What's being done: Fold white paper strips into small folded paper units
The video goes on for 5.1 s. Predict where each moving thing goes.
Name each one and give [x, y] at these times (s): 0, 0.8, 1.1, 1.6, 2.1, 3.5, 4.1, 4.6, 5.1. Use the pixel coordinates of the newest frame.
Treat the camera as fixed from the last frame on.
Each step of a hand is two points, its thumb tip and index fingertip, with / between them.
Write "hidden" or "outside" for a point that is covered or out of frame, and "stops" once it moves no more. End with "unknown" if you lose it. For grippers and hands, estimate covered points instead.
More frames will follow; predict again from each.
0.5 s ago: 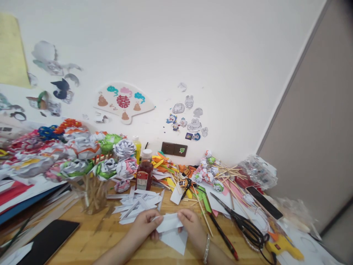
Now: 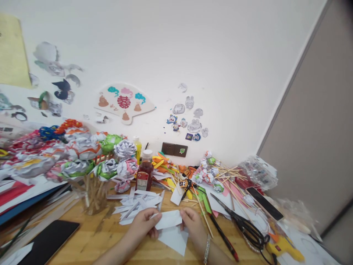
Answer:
white paper strip: [169, 219] [168, 233] [166, 247] [164, 222] [166, 220] [168, 216] [169, 218] [169, 221] [166, 230]
left hand: [164, 213]/[160, 222] [167, 224]/[165, 234] [172, 237]/[165, 242] [166, 218]/[164, 218] [163, 211]/[163, 216] [162, 213]/[167, 209] [162, 215]/[166, 213] [162, 217]/[166, 220] [165, 224]/[170, 224]
right hand: [181, 210]/[181, 222] [175, 219]/[176, 219] [172, 226]/[172, 222] [169, 230]/[171, 226] [174, 219]/[176, 219] [178, 213]/[178, 212] [179, 215]/[178, 214] [177, 217]/[175, 217] [173, 229]/[169, 231]

